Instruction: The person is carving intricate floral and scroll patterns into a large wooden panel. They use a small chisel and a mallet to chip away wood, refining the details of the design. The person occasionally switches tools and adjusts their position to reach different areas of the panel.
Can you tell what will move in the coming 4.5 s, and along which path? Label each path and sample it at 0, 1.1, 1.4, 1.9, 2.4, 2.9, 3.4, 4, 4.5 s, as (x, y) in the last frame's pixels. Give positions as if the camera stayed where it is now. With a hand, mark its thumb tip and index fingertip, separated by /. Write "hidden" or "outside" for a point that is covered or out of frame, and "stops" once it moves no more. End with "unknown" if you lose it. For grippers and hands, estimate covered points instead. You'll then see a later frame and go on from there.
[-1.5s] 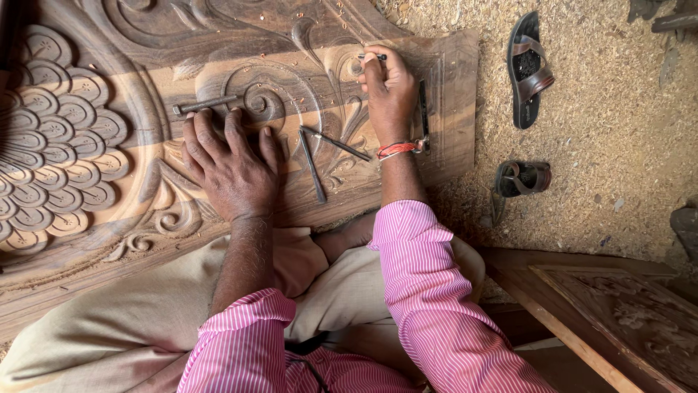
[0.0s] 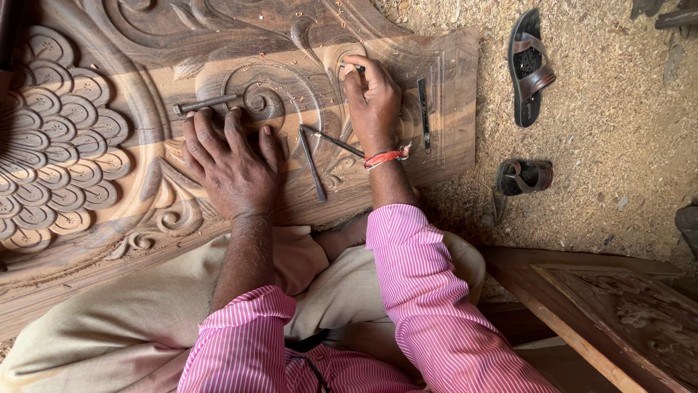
small metal carving chisel: (353, 67) (322, 92) (321, 88) (330, 83) (407, 180) (466, 270) (474, 305) (436, 304) (415, 285)
left hand: (265, 127)/(231, 110) (218, 150)/(177, 124) (216, 158)/(173, 130) (212, 154)/(166, 127) (304, 195)/(307, 172) (330, 243)/(326, 234) (339, 257)/(331, 237) (340, 266)/(329, 250) (288, 281)/(232, 274)
right hand: (352, 70)/(349, 58) (319, 86)/(316, 85) (323, 85)/(318, 83) (330, 78)/(327, 76) (407, 178)/(404, 177) (468, 269)/(464, 263) (479, 311)/(478, 296) (439, 305)/(434, 295) (416, 287)/(413, 276)

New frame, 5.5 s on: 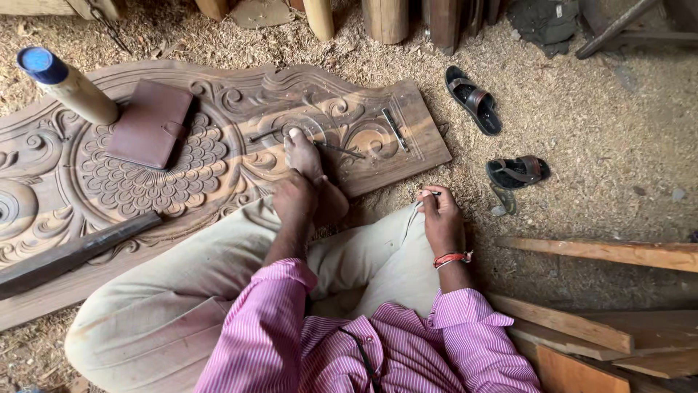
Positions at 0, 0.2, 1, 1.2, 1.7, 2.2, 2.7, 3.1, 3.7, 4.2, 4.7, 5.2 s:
small metal carving chisel: (431, 193) (431, 191) (428, 186) (432, 187) (391, 143) (364, 101) (354, 115) (350, 100) (357, 103) stops
left hand: (326, 176)/(291, 175) (331, 184)/(290, 179) (331, 206)/(311, 192) (332, 217)/(311, 192) (288, 160)/(267, 138) (322, 168)/(285, 146) (285, 154)/(264, 149) (274, 143)/(254, 124) (284, 135)/(259, 123) stops
right hand: (425, 192)/(424, 188) (425, 191)/(425, 187) (427, 191)/(426, 186) (429, 185)/(428, 181) (389, 145)/(389, 144) (362, 102)/(360, 101) (357, 117)/(353, 116) (347, 103)/(348, 107) (355, 105)/(353, 102) stops

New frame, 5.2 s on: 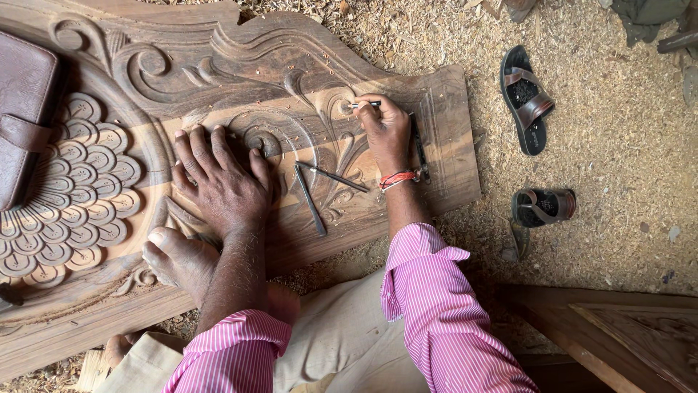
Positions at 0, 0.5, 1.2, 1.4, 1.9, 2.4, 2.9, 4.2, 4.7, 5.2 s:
small metal carving chisel: (364, 104) (361, 103) (363, 106) (365, 105) (370, 97) (365, 97) (355, 94) (309, 78) (299, 82) (296, 85)
left hand: (256, 154)/(214, 127) (257, 154)/(215, 128) (255, 152)/(214, 128) (255, 151)/(212, 126) (255, 152)/(214, 128) (253, 152)/(209, 127) (252, 153)/(210, 128) (242, 164)/(198, 135) (232, 168)/(189, 140) (239, 166)/(195, 135)
right hand: (360, 105)/(357, 100) (359, 105)/(356, 98) (359, 107)/(355, 103) (362, 107)/(358, 102) (365, 100)/(362, 89) (361, 94)/(354, 92) (351, 97)/(346, 86) (307, 75)/(300, 73) (300, 83)/(293, 79) (288, 80)/(287, 78)

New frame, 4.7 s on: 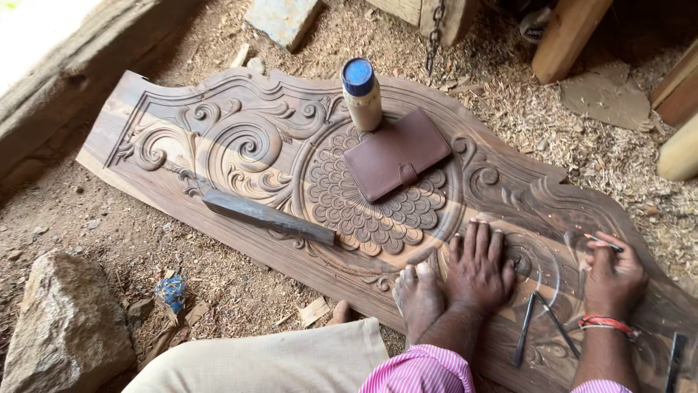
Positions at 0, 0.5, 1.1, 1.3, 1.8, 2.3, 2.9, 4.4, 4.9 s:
small metal carving chisel: (603, 242) (602, 243) (623, 248) (623, 248) (623, 250) (619, 253) (619, 260) (628, 247) (624, 244)
left hand: (510, 262)/(495, 228) (507, 264)/(496, 227) (531, 269)/(515, 234) (532, 269)/(516, 235) (531, 269)/(516, 234) (531, 269)/(516, 235) (532, 269)/(516, 235) (530, 266)/(514, 232) (528, 264)/(511, 231)
right hand: (603, 244)/(597, 238) (600, 236)/(595, 234) (622, 249)/(617, 243) (622, 249)/(620, 243) (619, 250)/(615, 243) (618, 252)/(613, 247) (618, 255)/(610, 255) (627, 246)/(623, 238) (625, 244)/(620, 237)

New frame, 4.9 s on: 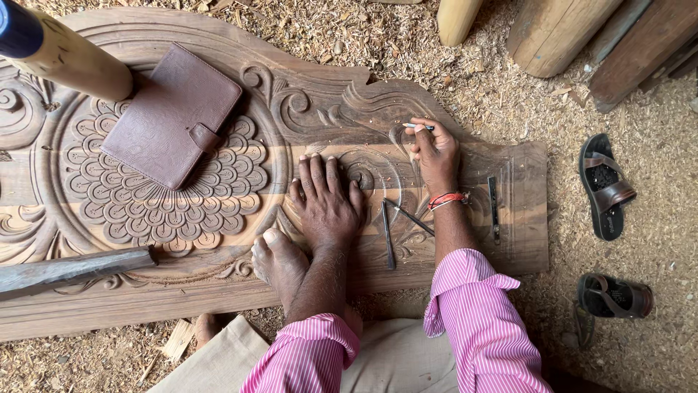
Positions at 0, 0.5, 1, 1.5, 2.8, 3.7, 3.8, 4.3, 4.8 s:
small metal carving chisel: (418, 127) (368, 111) (355, 104) (359, 112) (331, 105) (319, 114) (320, 116) (320, 99) (327, 109)
left hand: (352, 183)/(327, 158) (352, 183)/(327, 156) (352, 184)/(328, 157) (352, 183)/(328, 157) (349, 184)/(325, 158) (331, 187)/(305, 158) (325, 190)/(300, 160) (322, 182)/(297, 154) (335, 188)/(309, 161)
right hand: (418, 127)/(413, 121) (371, 118)/(368, 114) (352, 104)/(348, 102) (356, 110)/(354, 111) (327, 102)/(327, 104) (315, 110)/(318, 114) (315, 113)/(316, 118) (319, 98)/(314, 97) (325, 109)/(323, 105)

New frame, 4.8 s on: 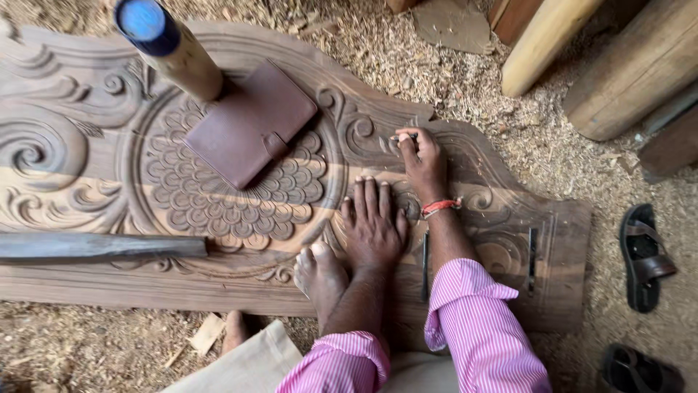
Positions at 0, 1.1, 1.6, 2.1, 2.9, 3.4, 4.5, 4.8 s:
small metal carving chisel: (405, 136) (410, 142) (412, 143) (402, 125) (385, 113) stops
right hand: (403, 136)/(402, 132) (407, 138)/(405, 140) (413, 140)/(410, 142) (402, 126)/(398, 122) (382, 109)/(382, 109) (384, 121)/(383, 120) (386, 118)/(384, 114) (382, 117)/(380, 111)

